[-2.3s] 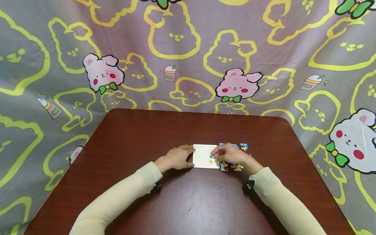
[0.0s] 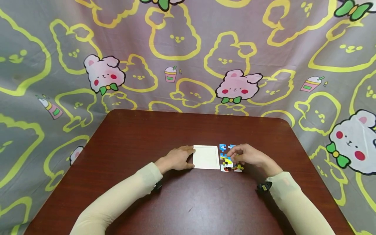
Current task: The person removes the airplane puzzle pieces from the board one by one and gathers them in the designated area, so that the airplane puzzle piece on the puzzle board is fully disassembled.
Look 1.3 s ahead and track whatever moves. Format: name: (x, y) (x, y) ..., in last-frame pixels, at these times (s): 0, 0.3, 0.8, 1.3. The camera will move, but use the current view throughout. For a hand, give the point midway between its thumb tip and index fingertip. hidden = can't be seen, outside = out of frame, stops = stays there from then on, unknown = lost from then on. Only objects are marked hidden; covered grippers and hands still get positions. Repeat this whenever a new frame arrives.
blue, yellow and white puzzle piece: (229, 163) (236, 164) (244, 164) (248, 166)
right hand: (230, 159) (237, 159) (245, 160) (249, 162)

